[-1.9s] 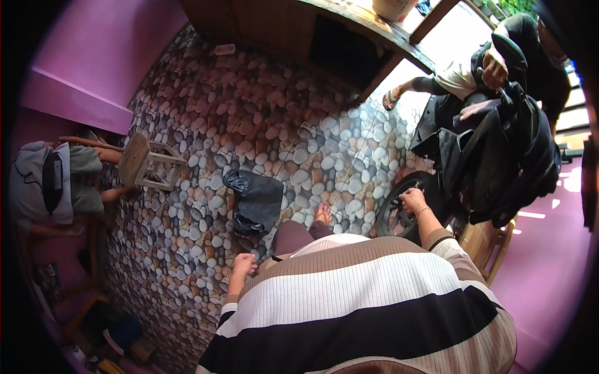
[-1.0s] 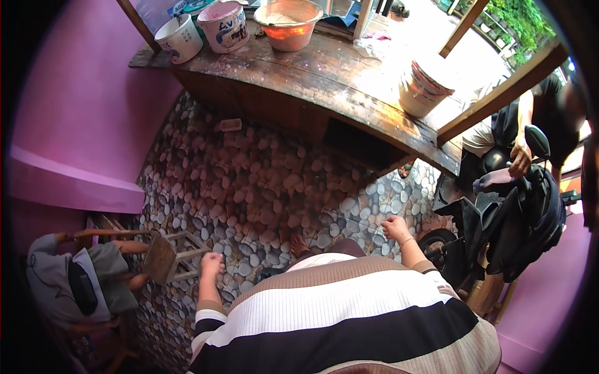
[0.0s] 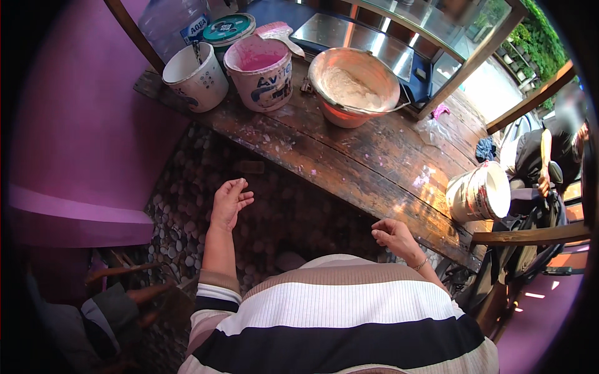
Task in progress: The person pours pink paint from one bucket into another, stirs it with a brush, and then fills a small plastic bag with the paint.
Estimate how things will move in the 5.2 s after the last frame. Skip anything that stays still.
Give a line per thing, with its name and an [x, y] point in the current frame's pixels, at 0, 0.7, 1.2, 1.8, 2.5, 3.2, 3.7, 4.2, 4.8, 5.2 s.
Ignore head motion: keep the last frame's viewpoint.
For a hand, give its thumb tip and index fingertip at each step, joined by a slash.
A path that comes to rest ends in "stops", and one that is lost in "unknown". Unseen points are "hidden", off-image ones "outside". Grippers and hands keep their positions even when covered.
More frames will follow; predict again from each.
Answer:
wide paintbrush with pink bristles: [279, 35] [279, 35] [279, 35] [279, 35] [284, 37] [352, 54] [418, 115] [446, 138] [324, 105] [319, 133]
orange bucket of powder: [354, 87] [354, 87] [354, 87] [354, 87] [354, 87] [354, 87] [361, 93] [387, 128] [373, 101] [373, 101]
left hand: [241, 179]/[243, 181] [166, 87]/[173, 103] [177, 91]/[172, 96] [159, 82]/[166, 86] [170, 84]/[173, 82] [206, 98]/[214, 96] [221, 86]/[230, 99] [210, 95]/[213, 92] [201, 95]/[204, 90] [216, 122]/[222, 118]
right hand: [374, 232]/[373, 228] [357, 209]/[358, 207] [351, 182]/[353, 180] [279, 133]/[283, 130] [296, 55]/[307, 47] [351, 87]/[357, 90] [389, 123]/[391, 129] [427, 152]/[426, 158] [322, 135]/[329, 134] [317, 158]/[327, 156]

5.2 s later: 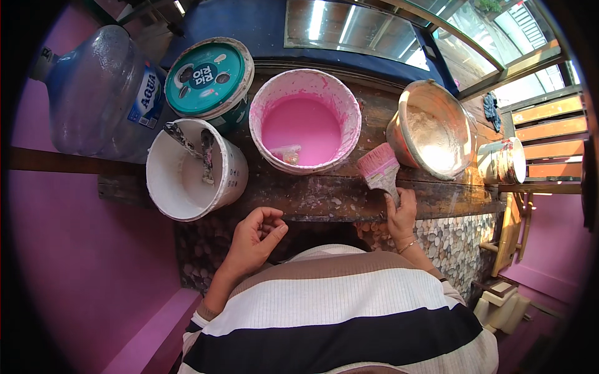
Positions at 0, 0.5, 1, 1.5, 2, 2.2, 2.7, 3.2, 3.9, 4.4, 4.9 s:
wide paintbrush with pink bristles: [382, 173] [400, 179] [406, 182] [405, 181] [412, 186] [411, 186] [407, 182] [402, 176] [383, 153] [379, 157] [372, 161]
small paint-covered stirring brush: [288, 153] [286, 149] [284, 145] [282, 142] [316, 131] [292, 142] [293, 138] [294, 133] [300, 150] stops
teal Ria Rio lid with crusty white rim: [208, 78] [208, 78] [208, 78] [208, 78] [208, 78] [208, 78] [208, 78] [208, 78] [218, 72] [223, 68] [236, 58]
left hand: [284, 229]/[281, 216] [306, 142]/[293, 137] [289, 150]/[279, 142] [281, 132]/[267, 119] [304, 126]/[300, 122] [281, 133]/[278, 126] [309, 121]/[305, 117] [275, 144]/[267, 146] [185, 89]/[178, 94] [198, 84]/[180, 85] [203, 66]/[194, 71]
right hand: [387, 196]/[395, 191] [400, 203]/[406, 200] [407, 208]/[413, 205] [409, 206]/[414, 203] [413, 211]/[417, 207] [413, 211]/[417, 208] unknown

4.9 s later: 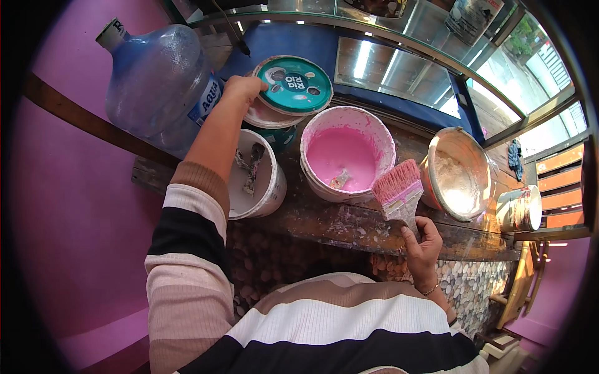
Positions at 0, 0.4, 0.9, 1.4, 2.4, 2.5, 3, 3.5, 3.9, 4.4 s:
wide paintbrush with pink bristles: [401, 196] [412, 195] [423, 184] [422, 144] [338, 44] [360, 55] [463, 144] [434, 143] [326, 141] [285, 132]
teal Ria Rio lid with crusty white rim: [293, 85] [291, 78] [215, 153] [208, 185] [202, 238] [204, 235] [207, 210] [231, 215] [238, 213] [217, 219]
white lid with pink smears: [270, 114] [270, 114] [270, 114] [270, 114] [308, 95] [319, 113] [400, 156] [354, 171] [271, 203] [254, 218]
left hand: [264, 86]/[254, 88] [256, 74]/[256, 76] [158, 159]/[170, 150] unknown
right hand: [403, 229]/[407, 221] [413, 227]/[416, 222] [422, 219]/[425, 213] [414, 176]/[419, 179] [349, 79]/[356, 87] [368, 92]/[374, 101] [445, 175]/[443, 177] [412, 183]/[408, 183] [312, 192]/[313, 201] [287, 180]/[288, 190]

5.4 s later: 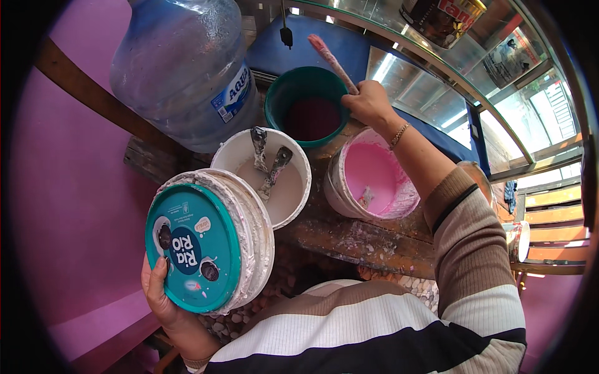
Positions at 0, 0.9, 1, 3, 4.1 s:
wide paintbrush with pink bristles: [335, 65] [481, 107] [484, 114] [407, 193] [471, 244]
teal Ria Rio lid with crusty white rim: [197, 245] [202, 239] [202, 240] [233, 253] [431, 258]
white lid with pink smears: [231, 236] [227, 228] [226, 227] [255, 244] hidden
teal plastic bucket: [307, 107] [376, 147] [378, 156] [361, 195] [361, 195]
left hand: [158, 257]/[163, 235] [159, 250]/[162, 225] [159, 252]/[161, 225] [203, 265]/[207, 251] [405, 255]/[403, 235]
right hand: [345, 105]/[352, 104] [453, 160]/[443, 157] [455, 171]/[444, 166] [403, 220]/[404, 217] [457, 265]/[459, 265]

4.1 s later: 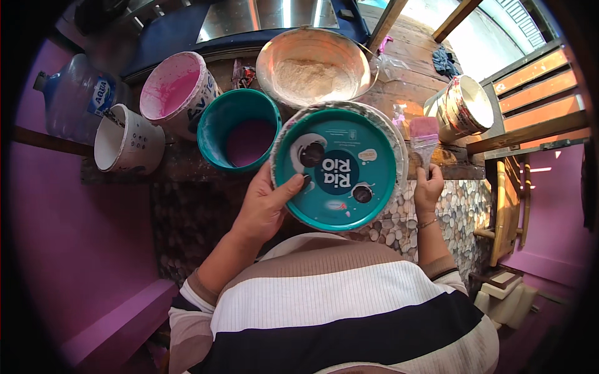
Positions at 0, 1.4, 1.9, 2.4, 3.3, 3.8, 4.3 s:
wide paintbrush with pink bristles: [424, 140] [372, 120] stops
white bucket with pink-painted interior: [181, 93] [181, 93] [177, 94] [185, 91] [174, 89] [179, 79] [189, 77]
left hand: [296, 175]/[297, 152] [234, 173]/[239, 161] [155, 112]/[168, 112] [161, 109]/[175, 109] [160, 120]/[155, 121] [159, 116]/[147, 113] [171, 117]/[153, 113]
right hand: [416, 168]/[419, 167] [389, 122]/[389, 122] [205, 44]/[224, 47] [197, 57]/[210, 57] [193, 49]/[201, 46] [216, 33]/[220, 33] [239, 34]/[240, 32]

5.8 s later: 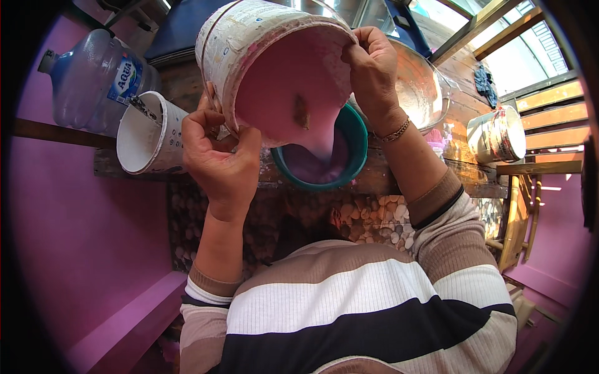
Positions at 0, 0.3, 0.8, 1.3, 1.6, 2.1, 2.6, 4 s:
white bucket with pink-painted interior: [278, 75] [279, 75] [282, 74] [284, 75] [287, 73] [287, 73] [280, 76] [261, 74]
small paint-covered stirring brush: [300, 112] [300, 112] [300, 112] [300, 112] [300, 112] [300, 112] [300, 112] [272, 64]
left hand: [250, 117]/[224, 112] [253, 119]/[226, 111] [257, 117]/[229, 113] [264, 123]/[237, 121] [270, 122]/[241, 123] [272, 126]/[244, 128] [265, 129]/[242, 129] [241, 124]/[217, 123]
right hand: [344, 39]/[345, 40] [346, 41]/[348, 42] [350, 47]/[354, 46] [354, 61]/[356, 47] [357, 62]/[360, 52] [358, 66]/[360, 53] [335, 107]/[352, 93] [312, 67]/[315, 64]

